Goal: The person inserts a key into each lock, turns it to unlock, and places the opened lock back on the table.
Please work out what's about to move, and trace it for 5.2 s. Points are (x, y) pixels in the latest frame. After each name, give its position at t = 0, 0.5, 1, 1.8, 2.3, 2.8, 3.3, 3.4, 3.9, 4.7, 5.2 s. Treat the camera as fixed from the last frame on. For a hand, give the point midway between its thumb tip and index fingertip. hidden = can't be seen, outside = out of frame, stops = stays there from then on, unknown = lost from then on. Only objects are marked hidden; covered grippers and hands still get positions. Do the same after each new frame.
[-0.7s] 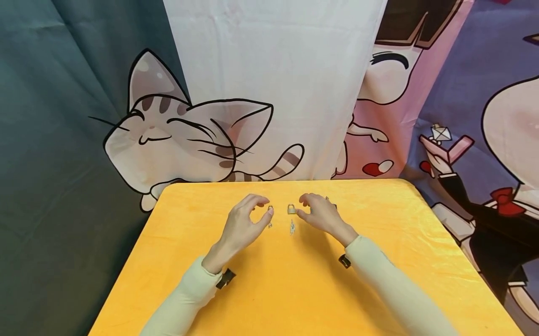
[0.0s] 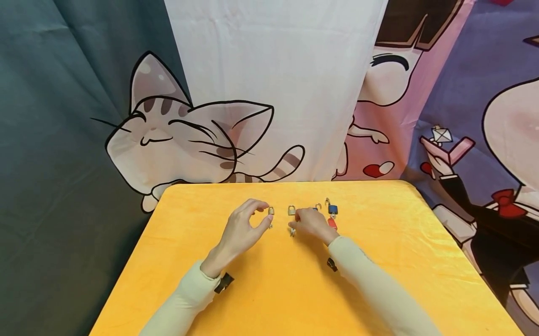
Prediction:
bunch of small silver keys: (292, 230) (293, 228) (293, 228) (294, 229) (296, 224) (297, 220) (294, 211) (293, 210) (293, 205) (293, 210) (293, 213)
left hand: (270, 214) (268, 214) (268, 215) (267, 217) (267, 217) (267, 217) (269, 217) (270, 217) (277, 215) (294, 216) (292, 217)
right hand: (292, 224) (292, 229) (293, 230) (293, 230) (296, 224) (297, 219) (295, 210) (294, 209) (295, 205) (293, 209) (292, 212)

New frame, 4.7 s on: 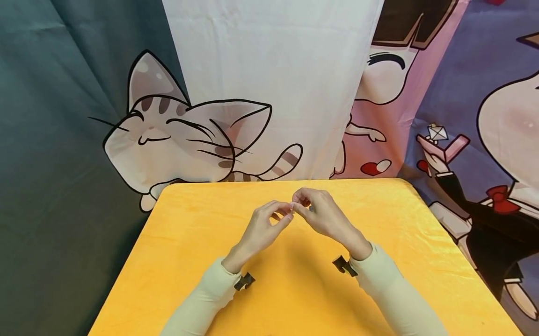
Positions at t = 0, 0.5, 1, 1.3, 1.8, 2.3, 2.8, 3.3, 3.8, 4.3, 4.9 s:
bunch of small silver keys: (292, 206) (293, 209) (291, 211) (287, 213) (287, 213) (288, 214) (290, 214) (306, 211) (316, 212) (319, 215) (321, 215)
left hand: (293, 213) (291, 215) (285, 212) (283, 212) (285, 213) (283, 213) (281, 209) (281, 199) (287, 193) (287, 198) (287, 206)
right hand: (291, 207) (291, 209) (294, 211) (293, 212) (286, 218) (287, 220) (291, 222) (306, 221) (316, 221) (319, 220) (321, 221)

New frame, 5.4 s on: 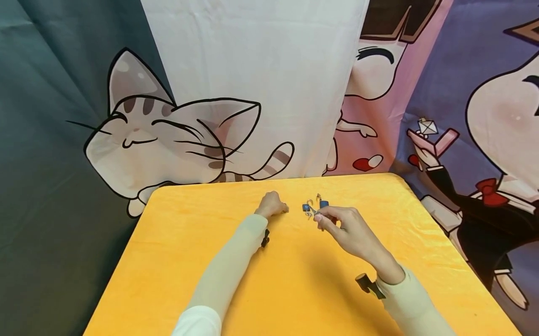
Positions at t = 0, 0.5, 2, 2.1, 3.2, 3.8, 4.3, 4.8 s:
larger brass padlock: (285, 208) (285, 207) (291, 187) (291, 187) (260, 192) (266, 198) (268, 202) (273, 206)
bunch of small silver keys: (315, 215) (315, 214) (314, 210) (313, 208) (287, 204) (282, 207) stops
left hand: (284, 210) (285, 210) (295, 189) (293, 188) (263, 190) (267, 194) (270, 199) (275, 205)
right hand: (315, 223) (314, 223) (315, 218) (314, 217) (287, 213) (282, 216) stops

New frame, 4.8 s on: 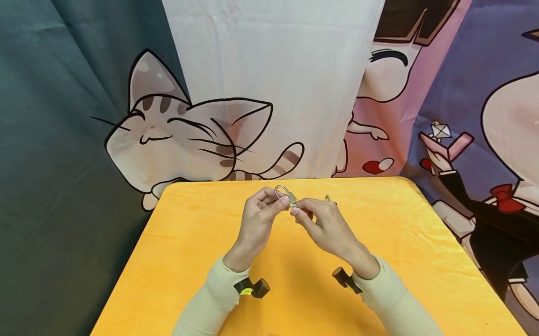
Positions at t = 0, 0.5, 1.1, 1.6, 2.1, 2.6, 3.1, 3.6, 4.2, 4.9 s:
larger brass padlock: (286, 195) (287, 195) (289, 196) (290, 197) (289, 198) (290, 200) (290, 204) stops
left hand: (285, 201) (288, 201) (291, 203) (290, 203) (291, 205) (292, 207) (291, 210) stops
right hand: (292, 216) (292, 213) (295, 215) (294, 215) (295, 217) (290, 220) (294, 213) (299, 206) (297, 211) (301, 208)

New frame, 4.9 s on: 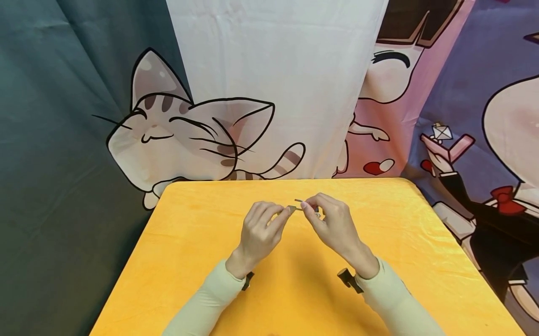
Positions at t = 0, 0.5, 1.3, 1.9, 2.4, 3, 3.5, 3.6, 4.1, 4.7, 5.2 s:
larger brass padlock: (294, 207) (293, 210) (291, 203) (294, 197) (300, 198) (302, 199) (300, 203) stops
bunch of small silver keys: hidden hidden (275, 210) (290, 212) (298, 210) stops
left hand: (291, 212) (287, 216) (286, 209) (290, 201) (296, 200) (300, 199) (300, 204) (299, 205) (296, 211) (299, 201) (293, 196)
right hand: (303, 208) (305, 212) (309, 205) (311, 213) (316, 219) unknown

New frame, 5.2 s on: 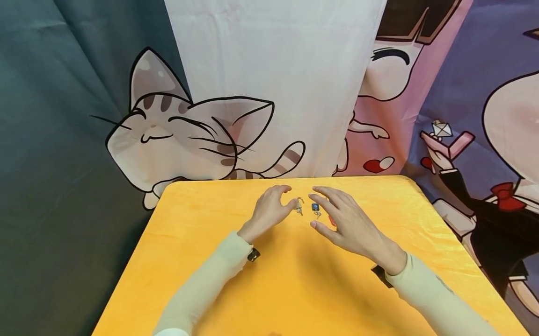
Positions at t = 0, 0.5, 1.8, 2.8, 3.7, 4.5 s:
left hand: (293, 195) (280, 191) (268, 204) (266, 208) unknown
right hand: (310, 211) (300, 201) (272, 205) (273, 221) stops

